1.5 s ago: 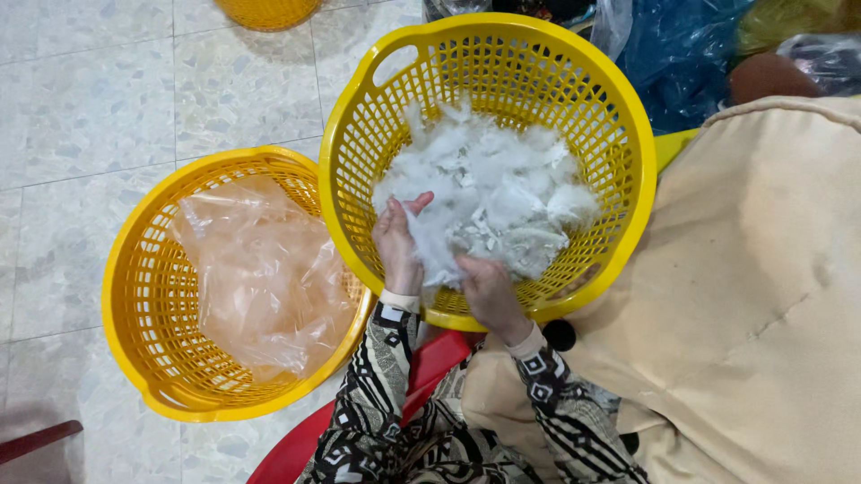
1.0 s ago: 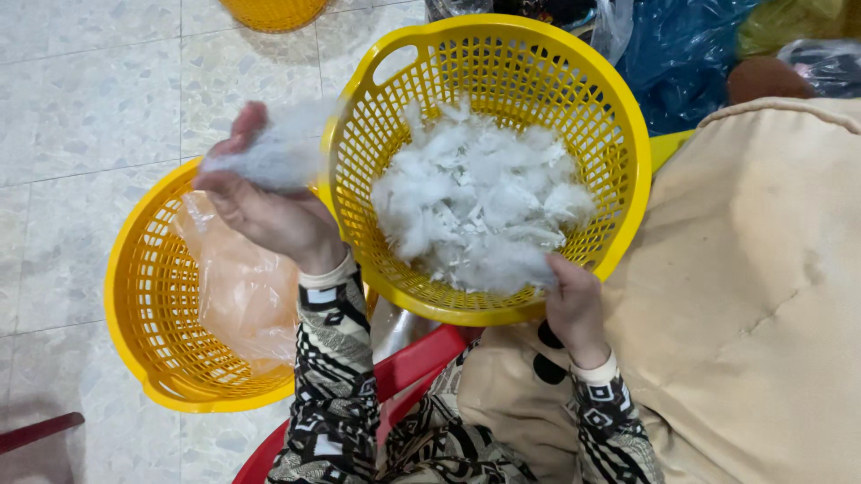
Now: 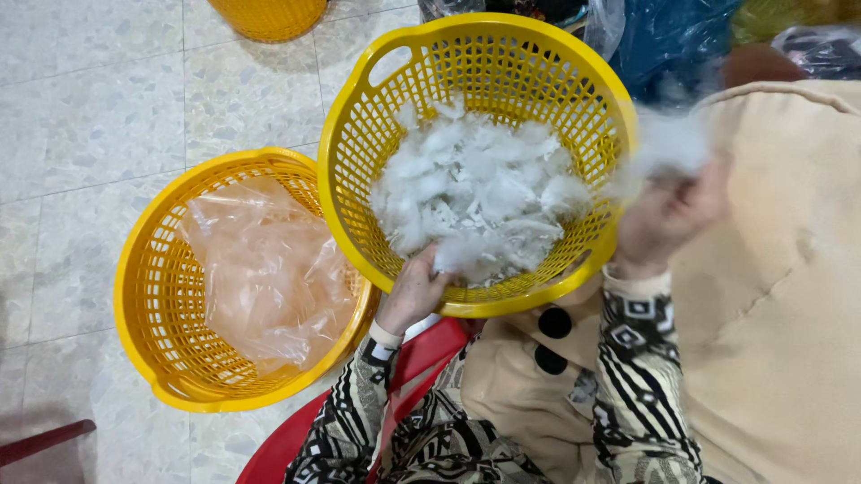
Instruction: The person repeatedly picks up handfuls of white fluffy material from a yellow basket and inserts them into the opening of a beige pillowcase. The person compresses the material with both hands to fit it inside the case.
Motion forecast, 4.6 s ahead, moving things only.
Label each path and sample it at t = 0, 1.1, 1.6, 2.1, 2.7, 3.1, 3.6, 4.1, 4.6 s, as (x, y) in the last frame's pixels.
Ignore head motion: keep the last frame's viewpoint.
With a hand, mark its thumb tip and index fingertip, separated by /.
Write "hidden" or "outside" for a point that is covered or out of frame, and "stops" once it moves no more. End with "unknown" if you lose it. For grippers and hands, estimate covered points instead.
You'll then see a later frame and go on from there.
beige pillowcase with black spots: (747, 296) (806, 351) (763, 403) (763, 406) (804, 442) (827, 422) stops
clump of white stuffing: hidden hidden (643, 418) (615, 401) (658, 421) (666, 434) (655, 408) (699, 397) (794, 337)
left hand: (459, 268)/(451, 244) (502, 215)/(502, 167) (589, 455)/(615, 422) (581, 449)/(589, 409) (654, 459)/(679, 420) (677, 458)/(704, 420) (668, 366)/(672, 374) (694, 358)/(689, 376) (523, 207)/(531, 234)
right hand: (668, 164)/(676, 143) (696, 416)/(709, 389) (652, 450)/(671, 434) (604, 420)/(640, 411) (657, 441)/(657, 414) (654, 434)/(685, 418) (701, 457)/(766, 453) (708, 410)/(717, 410) (782, 326)/(790, 293)

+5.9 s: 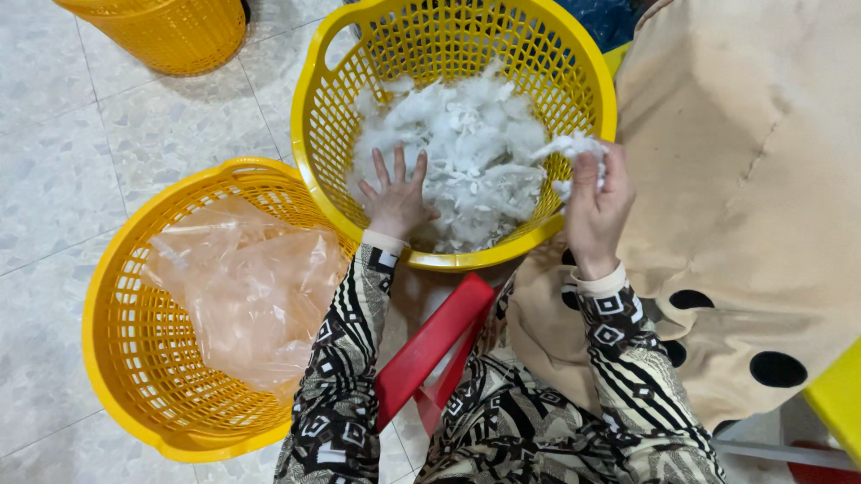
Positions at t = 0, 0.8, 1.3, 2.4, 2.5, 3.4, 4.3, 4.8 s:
beige pillowcase with black spots: (727, 202) (734, 241) (710, 232) (747, 230) (747, 230) (747, 230) (747, 230) (747, 252)
clump of white stuffing: hidden hidden hidden (661, 314) (660, 309) (511, 180) hidden hidden
left hand: (433, 218)/(420, 152) (581, 284)/(583, 281) (529, 182)/(542, 163) (624, 247)/(641, 259) (625, 242)/(647, 262) (495, 156)/(504, 182) (461, 243)/(456, 176) (650, 276)/(656, 256)
right hand: (585, 158)/(577, 154) (654, 275)/(647, 266) (590, 295)/(604, 260) (656, 306)/(652, 292) (666, 303)/(661, 288) (522, 158)/(527, 140) (562, 215)/(568, 162) outside

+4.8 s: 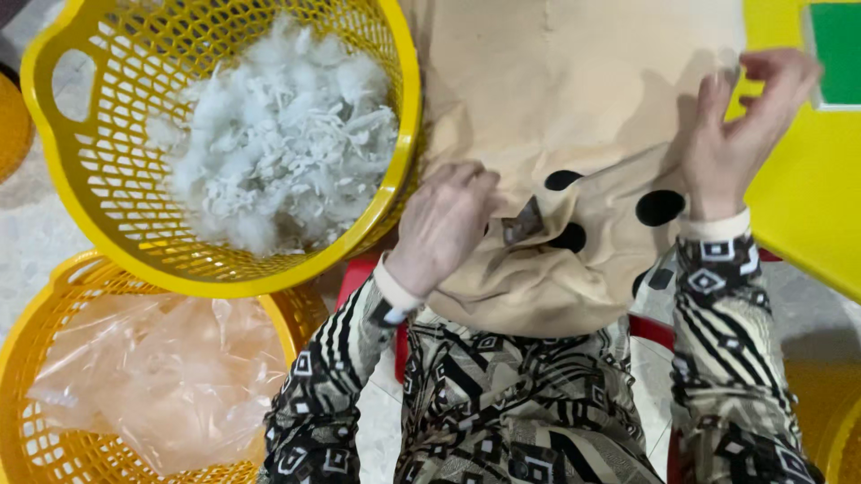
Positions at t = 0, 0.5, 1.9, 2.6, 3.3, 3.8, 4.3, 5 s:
beige pillowcase with black spots: (565, 134) (533, 116) hidden (561, 87) (554, 117) (559, 121) (554, 129) (552, 113)
left hand: (495, 200)/(492, 178) outside unknown
right hand: (709, 97)/(739, 71) (629, 77)/(628, 71) unknown

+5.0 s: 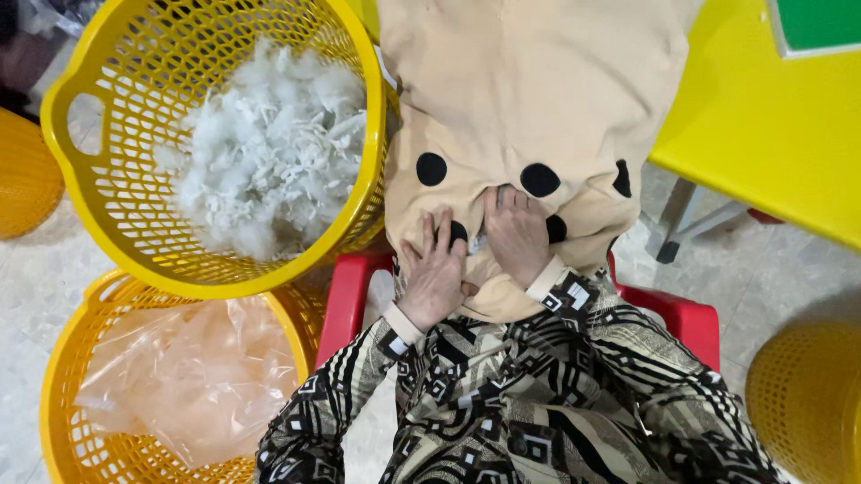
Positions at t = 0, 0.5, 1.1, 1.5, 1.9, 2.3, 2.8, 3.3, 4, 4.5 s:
beige pillowcase with black spots: (525, 114) (533, 116) (528, 111) (515, 75) stops
clump of white stuffing: hidden (517, 230) (472, 235) (403, 180) (313, 183) (279, 171) (325, 3) (271, 195) (313, 244) (311, 179)
left hand: (471, 294)/(459, 258) (489, 278)/(474, 214) (480, 236)/(479, 215) (369, 166)/(388, 149) (313, 191)/(318, 182) (273, 201)/(265, 194) (138, 265)/(142, 251) (245, 216)/(251, 200) outside (299, 205)/(273, 178)
right hand: (493, 212)/(497, 206) (533, 224)/(528, 213) (513, 233)/(512, 175) (431, 186)/(425, 146) (306, 159)/(300, 157) (281, 110)/(284, 116) outside (281, 213)/(277, 190) (321, 227)/(321, 219) (338, 190)/(333, 173)

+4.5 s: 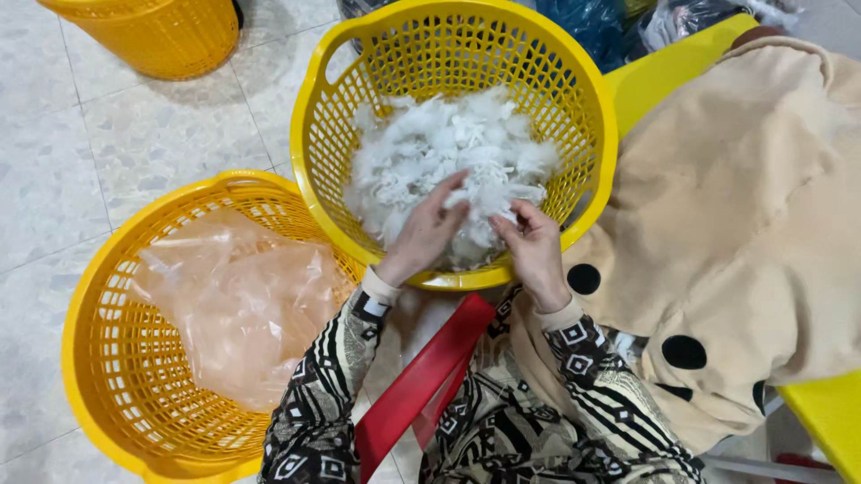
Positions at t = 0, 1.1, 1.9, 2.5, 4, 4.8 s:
beige pillowcase with black spots: (727, 235) (727, 235) (727, 235) (727, 235) (691, 253) (704, 253)
clump of white stuffing: (482, 202) (457, 208) (532, 241) (536, 228) hidden hidden
left hand: (464, 216)/(452, 180) (451, 219)/(442, 199) (376, 147)/(355, 121) (506, 235)/(498, 189) (581, 304)/(587, 286) (612, 309)/(621, 297)
right hand: (496, 224)/(498, 207) (526, 164)/(536, 129) (531, 230)/(523, 230) (543, 236)/(545, 215) (622, 358)/(653, 326) (678, 345)/(703, 302)

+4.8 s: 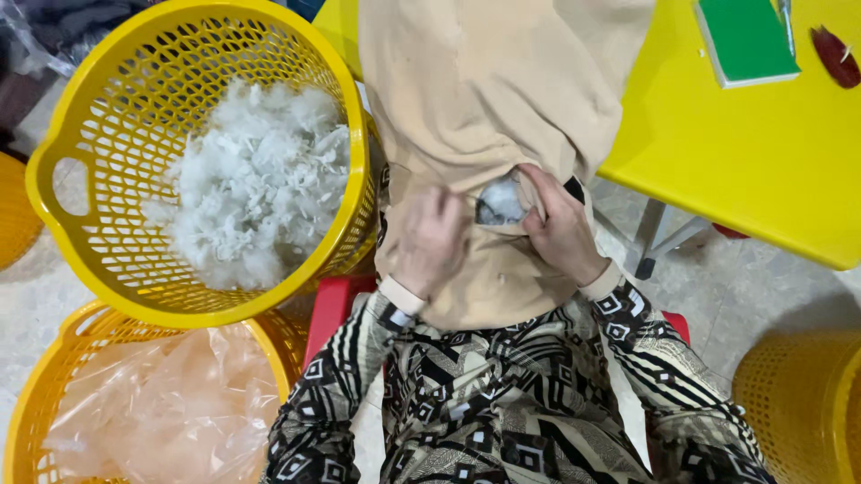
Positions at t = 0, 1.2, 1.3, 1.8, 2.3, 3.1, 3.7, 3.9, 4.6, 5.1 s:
beige pillowcase with black spots: (491, 121) (490, 117) (491, 119) (501, 119) (496, 114) (515, 98) (499, 76) (492, 73) (484, 64) (484, 69)
large wad of white stuffing: (502, 200) (500, 245) (500, 229) (516, 192) (474, 218) (326, 153) (318, 157) (344, 165) (331, 180) (298, 174)
left hand: (466, 217)/(462, 204) (472, 241)/(492, 222) (483, 242)/(485, 211) (424, 231)/(435, 209) (473, 256)/(448, 183) (256, 165)/(266, 152) (241, 180)/(250, 169) (273, 176)/(281, 179) (334, 186)/(321, 165) (264, 169)/(256, 168)
right hand: (537, 208)/(525, 161) (513, 256)/(505, 204) (510, 239)/(506, 207) (548, 190)/(540, 171) (504, 221)/(502, 193) (461, 202)/(446, 138) (485, 197)/(470, 171) (482, 190)/(466, 162) (419, 210)/(382, 152) (420, 184)/(398, 153)

